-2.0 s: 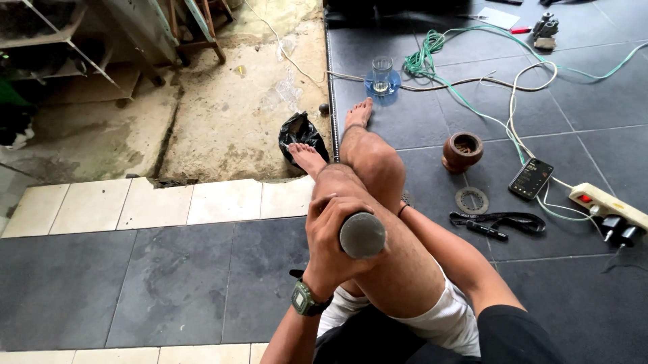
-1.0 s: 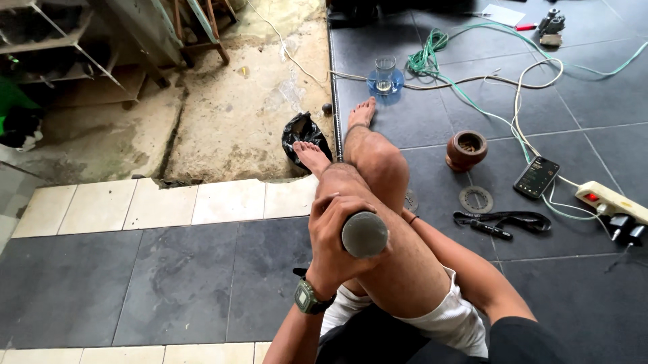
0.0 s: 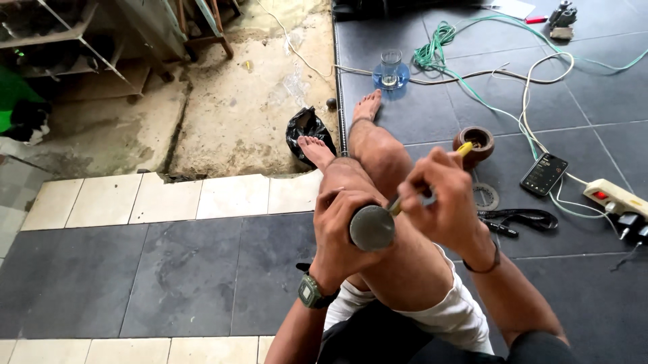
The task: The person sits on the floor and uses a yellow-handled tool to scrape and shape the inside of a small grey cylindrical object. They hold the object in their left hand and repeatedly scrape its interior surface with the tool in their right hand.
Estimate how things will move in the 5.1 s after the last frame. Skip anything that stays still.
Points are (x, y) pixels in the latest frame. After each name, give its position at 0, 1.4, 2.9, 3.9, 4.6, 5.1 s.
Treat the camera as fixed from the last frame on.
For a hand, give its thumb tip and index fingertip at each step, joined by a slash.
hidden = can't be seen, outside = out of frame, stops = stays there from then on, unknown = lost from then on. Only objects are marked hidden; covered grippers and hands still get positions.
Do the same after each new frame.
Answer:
grey cylindrical object: (372, 227) (410, 202) (378, 216) (375, 211) (376, 212) (364, 215)
yellow-handled scraping tool: (459, 153) (530, 139) (479, 150) (468, 122) (477, 116) (452, 142)
left hand: (397, 234)/(378, 204) (430, 207)/(422, 178) (401, 221)/(392, 189) (392, 214)/(380, 184) (395, 219)/(384, 186) (378, 208)/(381, 186)
right hand: (405, 181)/(411, 191) (437, 166)/(464, 198) (395, 189)/(421, 211) (383, 169)/(408, 187) (392, 158)/(417, 179) (370, 194)/(396, 212)

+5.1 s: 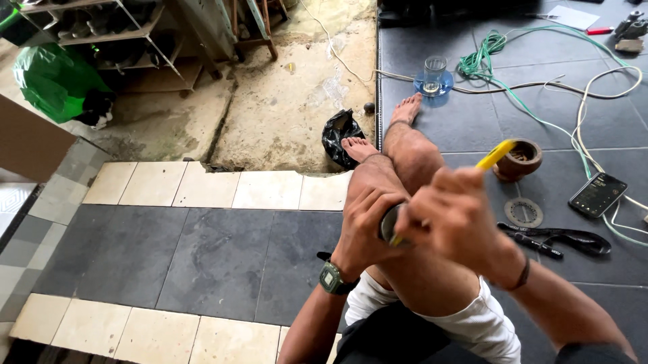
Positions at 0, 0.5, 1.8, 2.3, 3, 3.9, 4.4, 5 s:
yellow-handled scraping tool: (489, 160) (488, 153) (485, 177) (498, 155) (499, 146) (491, 155) (474, 160) (489, 143)
left hand: (406, 220)/(411, 198) (405, 223)/(405, 197) (409, 225)/(411, 201) (422, 236)/(413, 202) (423, 240)/(410, 203) (414, 229)/(407, 201) (413, 231)/(407, 201) (423, 234)/(405, 203)
right hand: (400, 205)/(424, 225) (401, 195)/(425, 213) (401, 212)/(426, 232) (405, 198)/(432, 216) (405, 190)/(431, 206) (395, 206)/(417, 219) (389, 208)/(414, 220) (389, 199)/(418, 209)

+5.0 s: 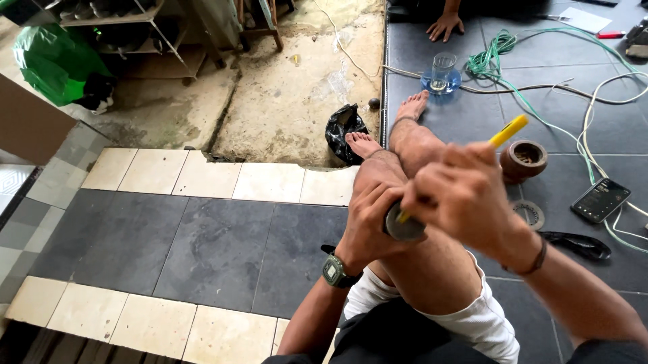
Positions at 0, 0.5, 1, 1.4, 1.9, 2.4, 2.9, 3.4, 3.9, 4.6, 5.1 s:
yellow-handled scraping tool: (502, 135) (485, 152) (506, 136) (506, 143) (494, 150) (509, 137) (496, 151) (509, 133) (494, 157) (491, 157) (513, 126)
right hand: (397, 190)/(426, 201) (397, 200)/(421, 210) (418, 175)/(444, 197) (410, 190)/(436, 208) (411, 192)/(437, 211) (416, 187)/(444, 203) (410, 192)/(437, 209) (419, 177)/(446, 198) (408, 197)/(435, 216) (407, 199)/(433, 216) (420, 169)/(447, 188)

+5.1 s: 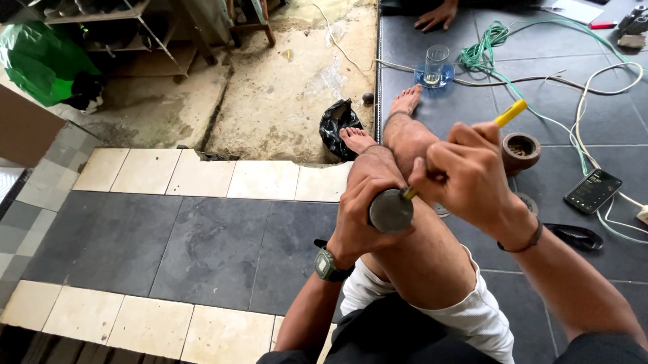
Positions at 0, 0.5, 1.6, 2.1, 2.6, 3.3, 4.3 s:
grey cylindrical object: (390, 211) (380, 213) (462, 241) (460, 238) (471, 239) (474, 252) (466, 259)
yellow-handled scraping tool: (505, 117) (483, 151) (622, 178) (605, 197) (619, 193) (617, 210) (585, 217)
left hand: (416, 222)/(402, 185) (402, 217)/(401, 187) (481, 238)/(477, 216) (480, 244)/(487, 220) (485, 248)/(487, 223) (494, 260)/(494, 234) (496, 276)/(494, 253)
right hand: (412, 164)/(440, 182) (389, 199)/(418, 212) (488, 201)/(512, 233) (488, 212)/(509, 243) (502, 204)/(523, 230) (501, 220)/(520, 244) (491, 233)/(509, 256)

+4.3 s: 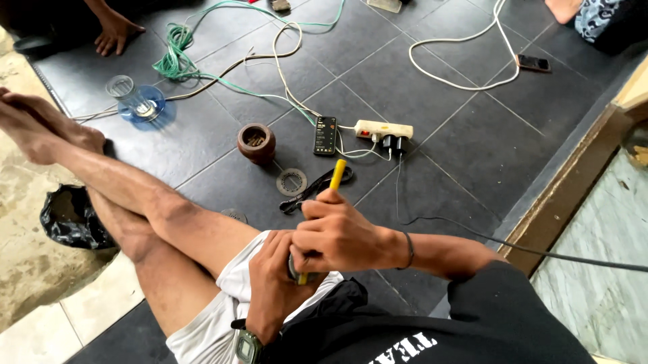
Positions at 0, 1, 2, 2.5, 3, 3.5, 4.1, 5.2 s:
grey cylindrical object: (294, 267) (308, 264) (287, 272) (293, 269) (293, 264) (286, 270) stops
yellow-handled scraping tool: (336, 179) (343, 167) (317, 177) (315, 164) (315, 160) (315, 185) (321, 172) (317, 161)
left hand: (323, 260)/(308, 245) (328, 263)/(306, 248) (311, 260)/(294, 247) (310, 259)/(289, 250) (310, 259)/(289, 244) (305, 260)/(293, 246) (303, 261)/(284, 246) (306, 263)/(285, 246)
right hand: (289, 241)/(314, 246) (293, 225)/(322, 232) (274, 252)/(302, 252) (268, 243)/(297, 245) (273, 233)/(300, 237) (276, 255)/(303, 254) (279, 239)/(309, 242) (269, 236)/(299, 240)

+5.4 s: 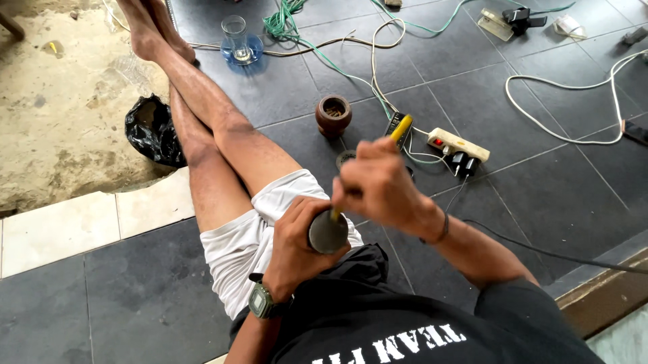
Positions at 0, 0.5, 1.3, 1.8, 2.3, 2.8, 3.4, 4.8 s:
grey cylindrical object: (328, 232) (317, 235) (326, 231) (321, 226) (315, 226) (317, 227) (304, 233) (269, 261)
yellow-handled scraping tool: (399, 131) (382, 154) (383, 128) (383, 136) (385, 156) (387, 140) (359, 134) (284, 137)
left hand: (349, 233)/(333, 211) (346, 233)/(334, 211) (346, 229)/(329, 211) (341, 223)/(326, 202) (330, 217)/(324, 204) (340, 224)/(324, 204) (327, 227)/(307, 207) (293, 248)/(256, 240)
right hand: (331, 182)/(357, 195) (317, 212)/(343, 219) (317, 188)/(345, 199) (324, 188)/(352, 199) (325, 205)/(351, 221) (321, 193)/(347, 208) (299, 198)/(328, 210) (244, 219)/(284, 224)

